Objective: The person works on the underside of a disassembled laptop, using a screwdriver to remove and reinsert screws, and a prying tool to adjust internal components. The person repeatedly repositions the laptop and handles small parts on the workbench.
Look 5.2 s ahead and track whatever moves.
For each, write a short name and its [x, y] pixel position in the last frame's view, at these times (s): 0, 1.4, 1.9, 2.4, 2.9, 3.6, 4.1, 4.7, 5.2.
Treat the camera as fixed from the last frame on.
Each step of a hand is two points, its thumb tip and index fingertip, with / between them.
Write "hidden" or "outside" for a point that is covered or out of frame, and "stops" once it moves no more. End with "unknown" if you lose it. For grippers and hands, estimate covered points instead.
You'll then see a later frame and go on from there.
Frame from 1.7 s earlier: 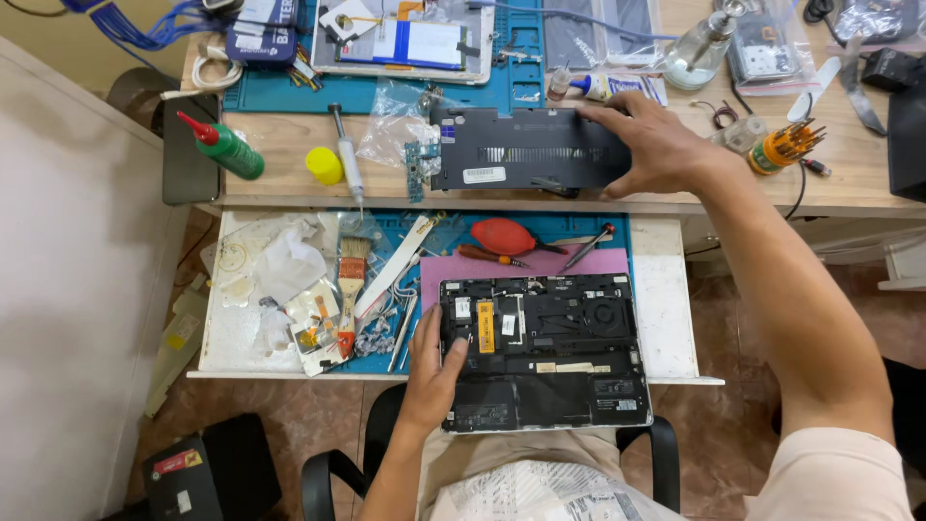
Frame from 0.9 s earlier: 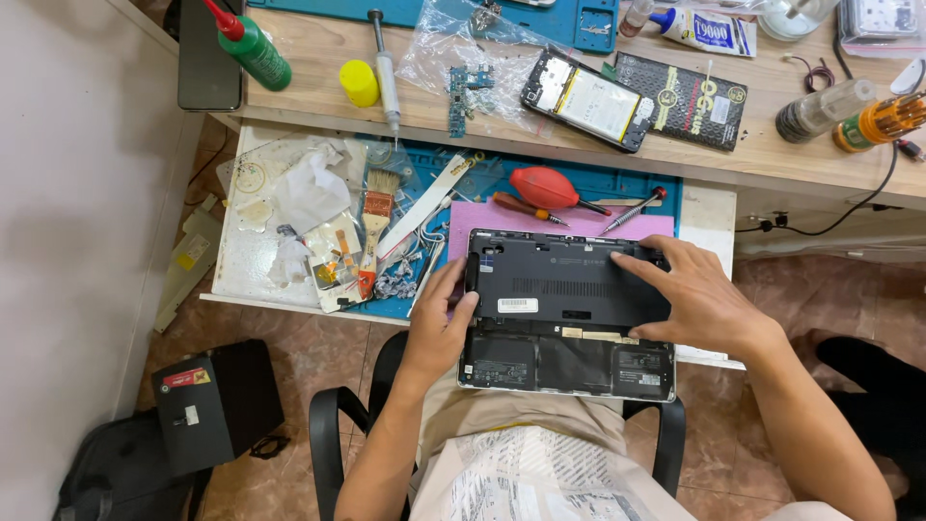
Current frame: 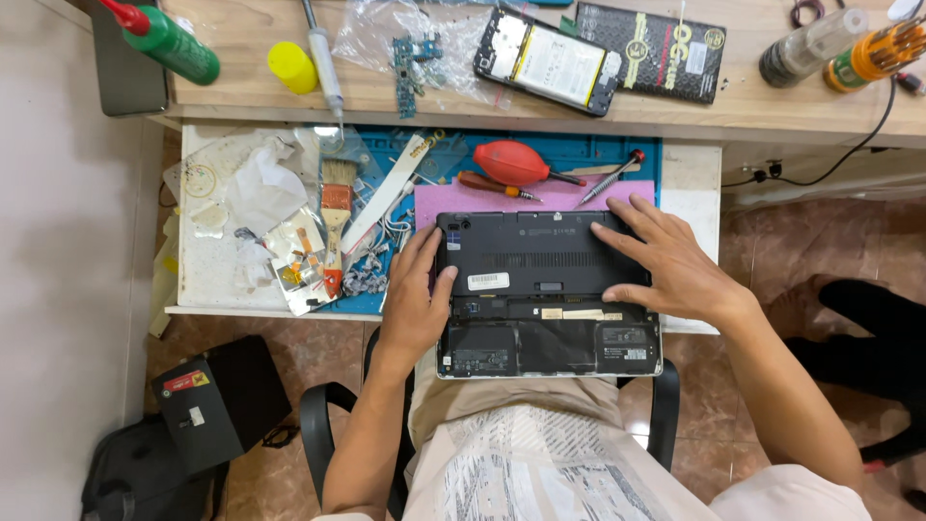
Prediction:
left hand: [449, 266]/[439, 229] [578, 303]/[595, 252] [583, 297]/[593, 249] [581, 280]/[588, 225] [572, 287]/[566, 219] [455, 290]/[420, 248] [454, 288]/[426, 241] [457, 284]/[440, 220] [446, 236]/[435, 213]
right hand: [601, 297]/[592, 231] [668, 295]/[652, 282] [660, 270]/[649, 246] [614, 259]/[620, 233] [612, 262]/[614, 220] [633, 278]/[660, 239] stops

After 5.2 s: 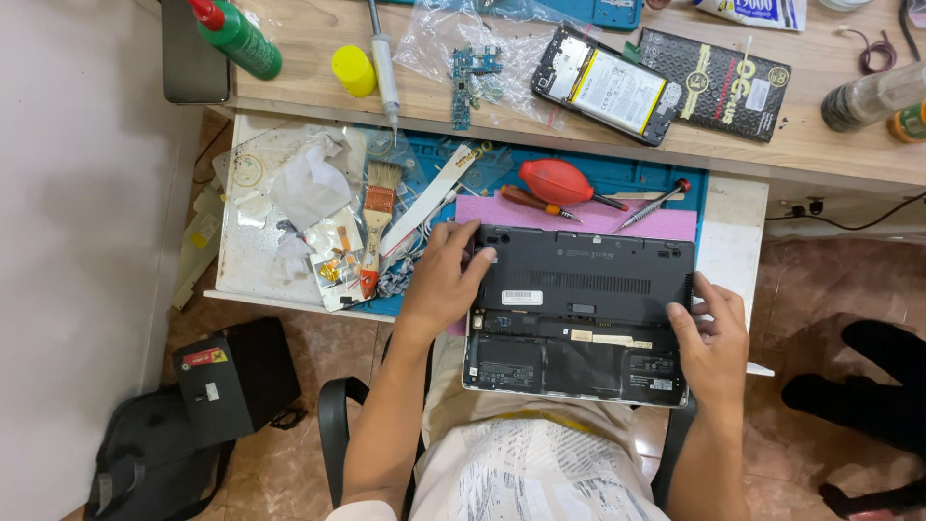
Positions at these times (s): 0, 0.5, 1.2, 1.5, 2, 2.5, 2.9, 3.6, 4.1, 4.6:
black laptop bottom cover: [583, 276] [589, 276] [634, 286] [604, 288] [601, 300] [585, 322] stops
silver screwdriver with red cap: [651, 207] [651, 207] [651, 207] [651, 207] [651, 207] [651, 207] [651, 207] [675, 220] [668, 212] [829, 110]
left hand: [488, 249]/[477, 223] [482, 235]/[486, 219] [507, 236]/[512, 229] [482, 234]/[492, 231] [473, 257]/[487, 245] [488, 292]/[481, 270] [488, 293]/[477, 259] [492, 283]/[482, 252] [490, 284]/[478, 253] [476, 289]/[465, 257]
right hand: [674, 304]/[700, 275] [675, 302]/[703, 272] [732, 298]/[764, 269] [697, 300]/[727, 270] [693, 310]/[722, 281] [676, 322]/[707, 307] [717, 243]/[716, 230] [704, 211]/[689, 222] [697, 223]/[686, 213] [809, 111]/[811, 109]

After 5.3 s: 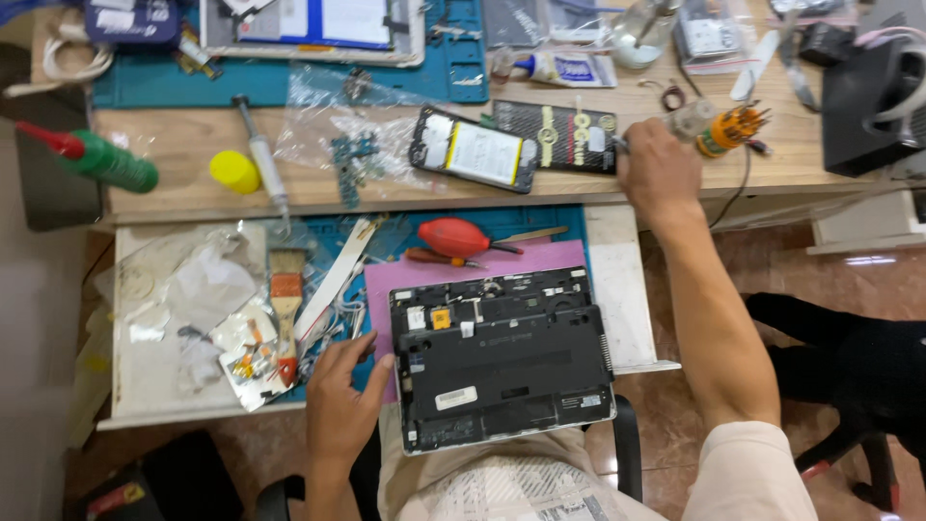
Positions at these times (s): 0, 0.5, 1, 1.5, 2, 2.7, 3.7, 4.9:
silver screwdriver with red cap: [622, 146] [418, 307] [397, 300] [389, 318] [430, 290] [449, 301] [491, 318] [566, 124]
left hand: [387, 358]/[377, 331] [387, 308]/[400, 288] [343, 304]/[347, 300] [360, 314]/[364, 307] [375, 317]/[376, 309] [396, 319]/[397, 311] [413, 323]/[424, 316] [358, 343]/[346, 328]
right hand: [623, 151]/[634, 148] [392, 298]/[381, 303] [385, 307]/[382, 280] [404, 320]/[390, 313] [435, 290]/[439, 253] [450, 294]/[457, 277] [501, 313]/[508, 299] [421, 268]/[392, 257]

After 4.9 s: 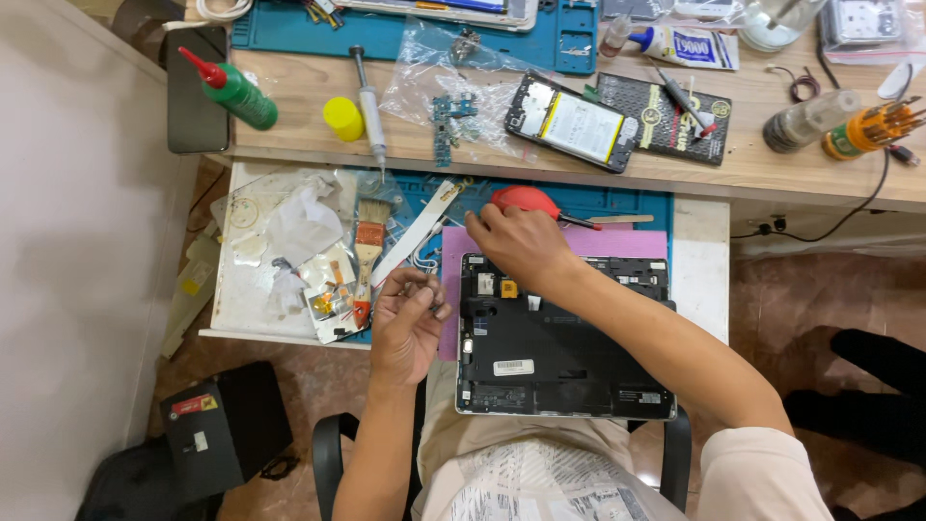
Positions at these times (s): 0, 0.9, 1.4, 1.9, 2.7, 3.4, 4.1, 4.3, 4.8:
orange-brown handled screwdriver: hidden [510, 224] [509, 227] [507, 234] [513, 229] [490, 242] [476, 249] [474, 248] [464, 259]
left hand: [433, 294]/[424, 278] [446, 257]/[451, 249] [452, 261]/[455, 252] [446, 259]/[446, 249] [462, 270]/[435, 232] [432, 297]/[446, 238] [435, 301]/[450, 245] [433, 302]/[441, 243] [436, 296]/[435, 242]
right hand: [498, 235]/[472, 220] [518, 226]/[521, 195] [516, 229]/[522, 201] [500, 239]/[513, 209] [486, 249]/[508, 211] [471, 261]/[471, 228] [466, 262]/[458, 231] [459, 263]/[453, 228] [471, 262]/[461, 244]

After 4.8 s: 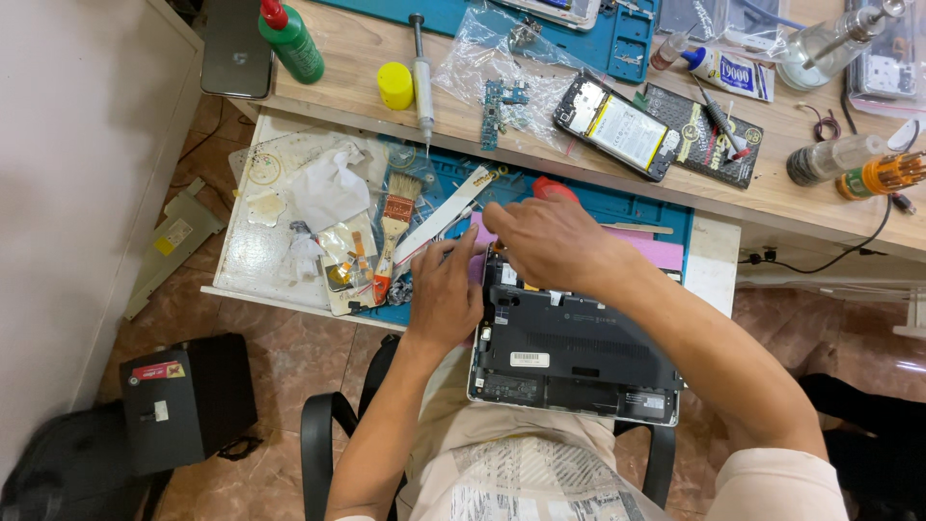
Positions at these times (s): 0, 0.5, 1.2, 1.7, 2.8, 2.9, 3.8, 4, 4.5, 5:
black laptop bottom cover: [586, 337] [586, 337] [586, 337] [586, 337] [590, 344] [592, 341] [589, 337] [589, 326] [583, 299] [584, 299]
orange-brown handled screwdriver: [499, 246] hidden hidden hidden [515, 235] stops
left hand: [463, 280]/[474, 225] [504, 274]/[480, 215] [513, 247]/[475, 192] [472, 273]/[459, 226] [532, 364]/[515, 288] [533, 382]/[522, 292] [535, 372]/[545, 280] [536, 358]/[543, 269] [538, 328]/[530, 248] [540, 325]/[528, 251]
right hand: [509, 250]/[500, 230] [495, 252]/[509, 227] [496, 253]/[483, 230] [500, 258]/[499, 233] [569, 220]/[572, 204] [622, 240]/[624, 231] [642, 396]/[636, 318] [632, 378]/[633, 311] [624, 343]/[626, 284] [620, 338]/[624, 287]

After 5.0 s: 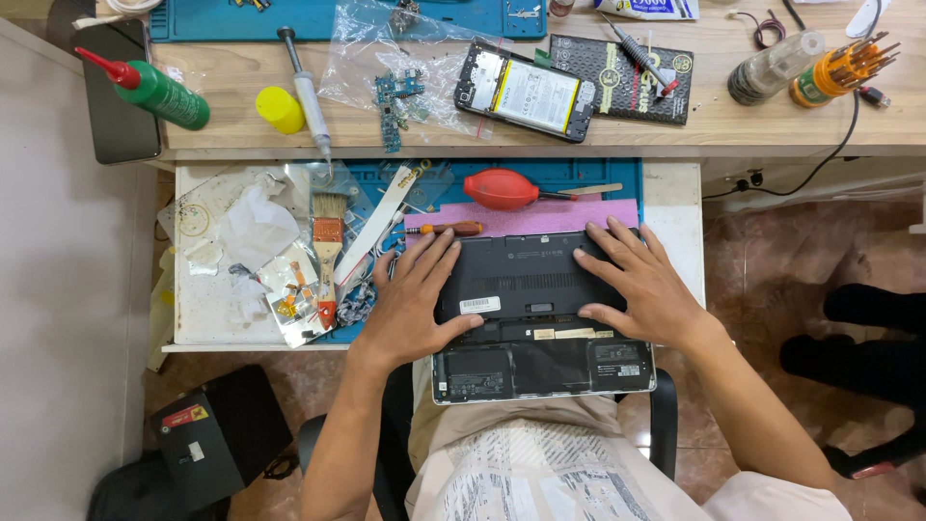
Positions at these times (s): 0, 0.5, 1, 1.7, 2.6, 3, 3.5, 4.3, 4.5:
silver screwdriver with red cap: [642, 59] [642, 59] [642, 59] [642, 59] [636, 48] [569, 233] [552, 238] hidden hidden
left hand: [483, 319]/[459, 245] [512, 306]/[494, 251] [519, 309]/[527, 261] [578, 340]/[574, 279] [592, 349]/[584, 275] stops
right hand: [578, 311]/[574, 257] [585, 281]/[586, 249] [518, 224]/[525, 221] [544, 230]/[543, 229] [637, 57]/[649, 49] [569, 238]/[575, 234] [550, 236]/[557, 234] [537, 233]/[538, 225] [532, 233]/[539, 224]

